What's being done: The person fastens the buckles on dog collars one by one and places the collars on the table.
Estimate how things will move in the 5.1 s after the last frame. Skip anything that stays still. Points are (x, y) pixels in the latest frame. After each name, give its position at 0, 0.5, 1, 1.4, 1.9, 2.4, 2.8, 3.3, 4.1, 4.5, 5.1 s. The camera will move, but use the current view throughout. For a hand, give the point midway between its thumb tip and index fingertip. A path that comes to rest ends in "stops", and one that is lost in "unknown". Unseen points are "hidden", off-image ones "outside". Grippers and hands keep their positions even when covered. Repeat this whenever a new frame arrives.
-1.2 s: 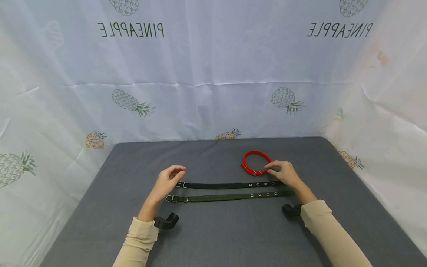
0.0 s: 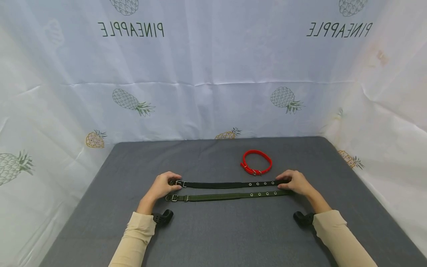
black dog collar: (228, 185) (228, 185) (228, 181) (228, 177) (228, 172) (229, 163) (230, 158) (231, 153) (231, 158) (230, 163) (228, 175)
left hand: (180, 185) (179, 187) (177, 182) (177, 178) (175, 172) (175, 170) (176, 169) (180, 164) (186, 159) (189, 160) (197, 160)
right hand: (278, 185) (278, 185) (278, 181) (279, 177) (283, 170) (284, 165) (284, 161) (283, 155) (275, 154) (269, 156) (256, 158)

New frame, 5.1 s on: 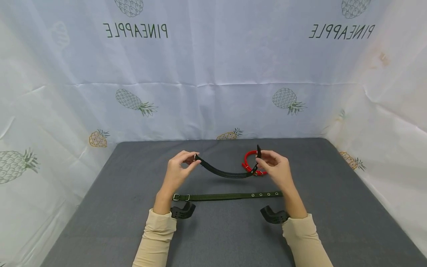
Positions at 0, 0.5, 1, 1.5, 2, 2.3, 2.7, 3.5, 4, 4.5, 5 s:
black dog collar: (230, 175) (229, 181) (230, 185) (232, 191) (232, 189) (231, 188) (231, 187) (231, 187) (232, 187) (232, 190) (232, 191)
left hand: (199, 160) (206, 162) (211, 164) (214, 166) (216, 165) (218, 166) (219, 168) (221, 170) (222, 171) (223, 171) (226, 174)
right hand: (258, 158) (247, 161) (240, 164) (236, 166) (236, 168) (234, 169) (233, 171) (231, 172) (231, 172) (230, 168) (227, 168)

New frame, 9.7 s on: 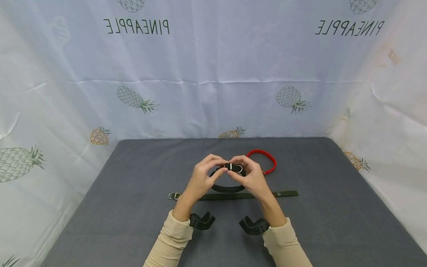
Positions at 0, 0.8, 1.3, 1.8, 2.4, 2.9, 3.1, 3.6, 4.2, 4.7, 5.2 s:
left hand: (228, 169) (225, 167) (221, 164) (209, 157) (215, 159) (227, 167) (228, 167) (229, 168) (227, 168) (227, 169) (228, 173)

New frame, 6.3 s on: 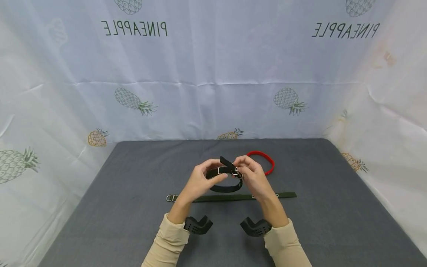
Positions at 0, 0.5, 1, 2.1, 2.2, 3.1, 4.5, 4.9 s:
black dog collar: (225, 186) (226, 184) (227, 184) (224, 178) (224, 177) (223, 177) stops
left hand: (227, 172) (226, 170) (228, 173) (228, 174) (228, 174) (227, 173) (221, 167) (214, 162)

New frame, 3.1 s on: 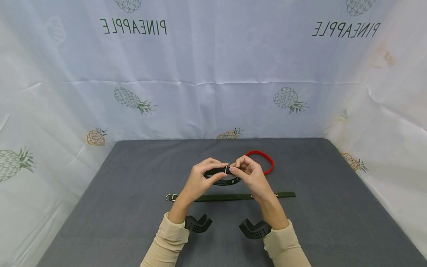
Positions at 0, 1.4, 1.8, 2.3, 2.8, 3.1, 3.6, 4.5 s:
black dog collar: (223, 177) (223, 176) (222, 173) (222, 172) (221, 171) (220, 167) (221, 160) (218, 159)
left hand: (226, 173) (221, 167) (214, 161) (213, 161) (210, 162) (200, 163) (188, 168) (179, 175)
right hand: (234, 170) (233, 169) (238, 170) (239, 169) (235, 170) (233, 168) (230, 166) (222, 169)

